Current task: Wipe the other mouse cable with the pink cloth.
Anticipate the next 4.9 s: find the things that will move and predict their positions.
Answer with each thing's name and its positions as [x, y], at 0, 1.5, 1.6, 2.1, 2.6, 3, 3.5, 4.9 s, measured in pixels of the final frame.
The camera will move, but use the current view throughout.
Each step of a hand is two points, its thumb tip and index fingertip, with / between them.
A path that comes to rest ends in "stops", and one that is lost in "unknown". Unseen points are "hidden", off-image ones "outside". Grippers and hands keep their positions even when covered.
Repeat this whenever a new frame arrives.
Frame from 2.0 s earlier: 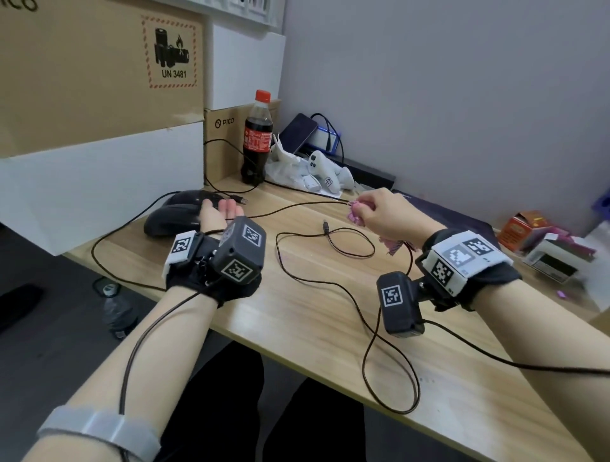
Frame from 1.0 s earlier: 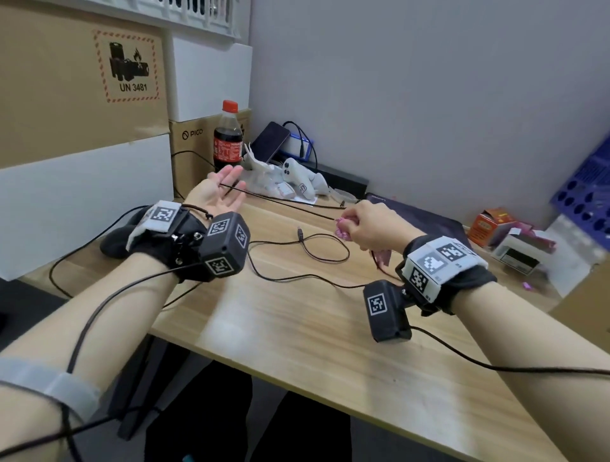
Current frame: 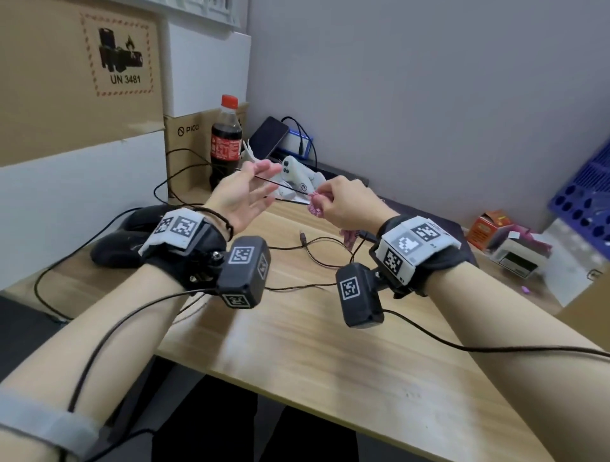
pink cloth: [316, 207] [342, 188] [345, 184] [334, 172] [310, 185] [341, 189] [302, 178] [284, 180]
black mouse cable: [289, 188] [287, 169] [281, 166] [290, 149] [273, 160] [274, 166] [286, 181] [262, 183]
left hand: [251, 160]/[272, 164] [213, 144]/[239, 141] [194, 143]/[220, 139] [191, 136]/[213, 139] [288, 151]/[306, 152] [184, 129]/[206, 131] [287, 159]/[295, 165] [282, 163]/[292, 168]
right hand: [312, 193]/[309, 204] [339, 178]/[333, 188] [343, 175]/[336, 186] [332, 162]/[326, 176] [309, 171]/[306, 187] [340, 177]/[332, 187] [302, 164]/[298, 180] [283, 170]/[279, 186]

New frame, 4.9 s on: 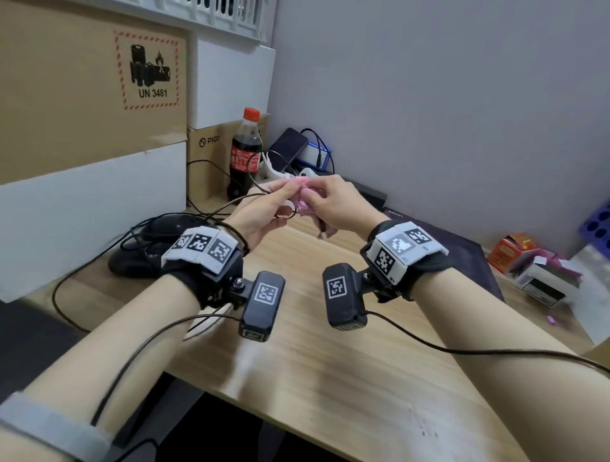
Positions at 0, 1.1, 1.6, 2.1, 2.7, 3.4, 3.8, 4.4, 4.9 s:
pink cloth: [303, 198] [312, 230] [324, 242] [304, 235] [296, 212] [309, 250] [309, 218] [322, 245] [294, 234]
black mouse cable: [281, 200] [319, 191] [315, 192] [278, 192] [265, 160] [269, 167] [285, 165] [263, 161] [264, 172]
left hand: [302, 180]/[312, 186] [319, 177]/[324, 180] [309, 179]/[309, 183] [295, 190]/[305, 195] [276, 163]/[287, 169] [269, 160]/[282, 162] [294, 173]/[297, 175] [270, 165]/[273, 172] [278, 186]/[281, 192]
right hand: [303, 188]/[298, 204] [315, 215]/[310, 225] [325, 213]/[319, 226] [294, 209]/[291, 221] [306, 186]/[292, 204] [302, 221]/[295, 235] [309, 186]/[298, 207] [315, 215]/[309, 234] [282, 203]/[278, 224]

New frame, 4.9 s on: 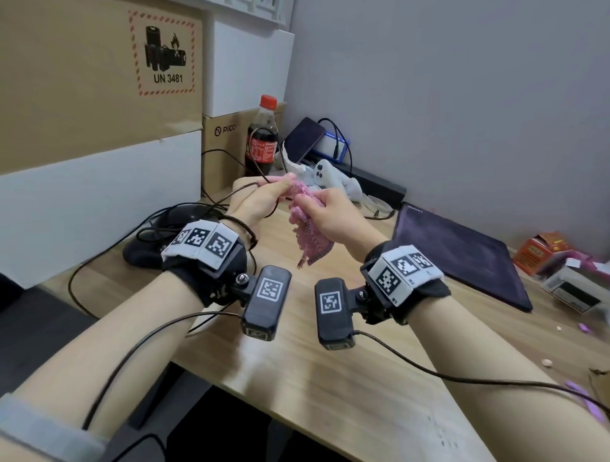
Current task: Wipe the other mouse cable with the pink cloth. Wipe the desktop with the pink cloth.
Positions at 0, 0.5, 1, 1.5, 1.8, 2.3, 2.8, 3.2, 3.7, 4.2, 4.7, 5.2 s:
pink cloth: [310, 229] [346, 246] [362, 256] [333, 240] [297, 251] [287, 346] [350, 348] [407, 264] [320, 296] [304, 417] [420, 284] [328, 350]
black mouse cable: [281, 162] [201, 161] [186, 204] stops
left hand: [294, 177]/[297, 184] [240, 169]/[233, 174] [255, 179]/[264, 207] [276, 240]/[279, 233] [255, 258]/[269, 247] [249, 278]/[261, 266] [254, 302]/[253, 279] [255, 304]/[265, 263] [254, 306]/[262, 257] [252, 304]/[259, 265] [253, 304]/[265, 256] [255, 312]/[263, 261]
right hand: [298, 195]/[294, 217] [341, 225]/[341, 234] [355, 242]/[366, 230] [339, 237]/[339, 225] [304, 252]/[301, 247] [298, 340]/[284, 337] [352, 345]/[342, 332] [411, 275]/[402, 264] [311, 326]/[300, 296] [341, 410]/[300, 408] [425, 301]/[415, 284] [360, 369]/[316, 351]

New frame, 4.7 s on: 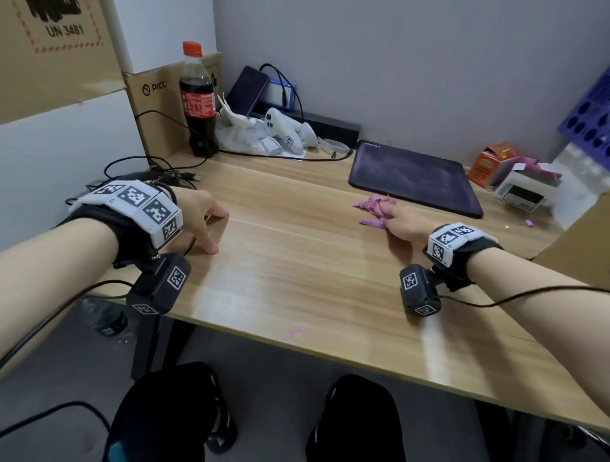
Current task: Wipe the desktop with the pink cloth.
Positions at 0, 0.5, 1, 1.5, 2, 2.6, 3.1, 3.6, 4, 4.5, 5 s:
pink cloth: [376, 210] [290, 280] [340, 293] [404, 228] [304, 326] [406, 230] [335, 249] [329, 312] [421, 314] [335, 356] [283, 333]
left hand: [217, 253]/[224, 211] [218, 259]/[223, 215] [216, 252]/[223, 213] [218, 253]/[226, 211] [215, 250]/[217, 220] [218, 251]/[219, 218] [218, 251]/[219, 217] [216, 253]/[220, 222] [215, 250]/[220, 225] [221, 255]/[222, 228] [221, 256]/[220, 231]
right hand: [381, 224]/[373, 211] [321, 288]/[279, 280] [375, 281]/[324, 262] [402, 233]/[399, 223] [316, 322]/[288, 313] [424, 226]/[396, 208] [333, 255]/[322, 244] [354, 286]/[311, 275] [424, 309]/[414, 309] [335, 347]/[314, 318] [306, 363]/[275, 319]

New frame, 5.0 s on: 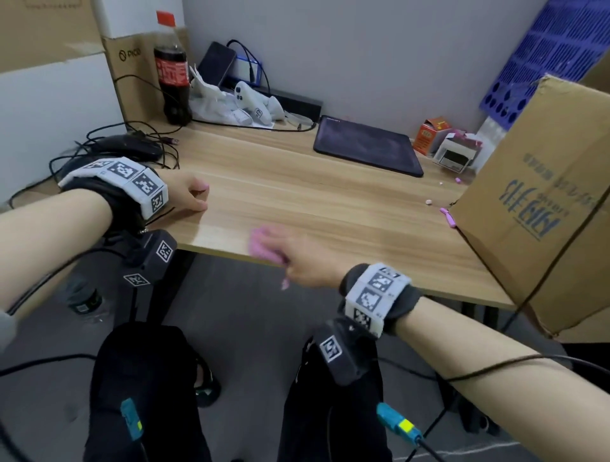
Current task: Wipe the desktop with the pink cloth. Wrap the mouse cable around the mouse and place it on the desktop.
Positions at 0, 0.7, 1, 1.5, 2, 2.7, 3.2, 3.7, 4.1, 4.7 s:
pink cloth: [267, 247] [332, 179] [222, 269] [284, 128] [278, 130] stops
black wired mouse: hidden hidden hidden hidden [110, 178] [122, 177] [165, 149] [251, 114] [298, 113] [306, 78]
black mouse cable: [114, 131] [114, 131] [114, 131] [114, 131] [114, 131] [159, 182] [188, 159] [282, 122] [302, 160] [323, 127]
left hand: [207, 205]/[203, 186] [204, 213]/[218, 166] [206, 213]/[222, 164] [188, 151]/[200, 148] [125, 151]/[127, 136] [130, 191]/[140, 161] [171, 157]/[168, 119] [269, 95]/[260, 67] [249, 111]/[253, 114] [315, 101]/[306, 79]
right hand: [286, 277]/[258, 247] [340, 188]/[327, 191] [253, 244]/[201, 244] [291, 128]/[283, 114] [193, 155]/[185, 162] [167, 168]/[170, 175] [186, 119]/[192, 134] [262, 77]/[264, 91] [311, 77]/[312, 92] [359, 87]/[350, 77]

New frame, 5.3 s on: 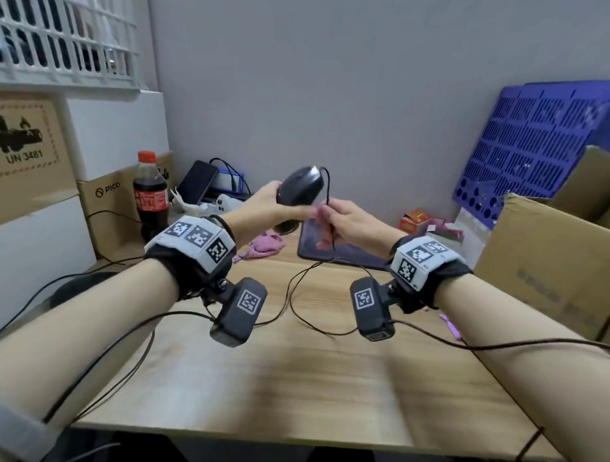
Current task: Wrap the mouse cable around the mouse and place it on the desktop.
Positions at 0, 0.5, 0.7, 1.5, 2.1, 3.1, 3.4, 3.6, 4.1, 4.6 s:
black wired mouse: [298, 195] [223, 185] [224, 193] [206, 194] [303, 245] [319, 240] [329, 230] [325, 218] [298, 178] [315, 211]
black mouse cable: [310, 270] [329, 229] [344, 246] [350, 270] [345, 264] [320, 302] [298, 299] [287, 289] [315, 293] [316, 295]
left hand: [315, 213]/[302, 202] [252, 185]/[214, 191] [248, 196]/[214, 198] [231, 207]/[213, 197] [317, 262]/[308, 219] [320, 263]/[302, 234] [267, 267]/[282, 250] [291, 230]/[300, 198] [316, 189]/[312, 181] [312, 230]/[318, 198]
right hand: [321, 207]/[315, 223] [351, 251]/[340, 247] [357, 249]/[342, 251] [384, 244]/[375, 249] [315, 217]/[299, 237] [344, 214]/[352, 236] [344, 190]/[359, 209] [339, 173]/[355, 193] [336, 169]/[329, 191] [311, 243]/[308, 260]

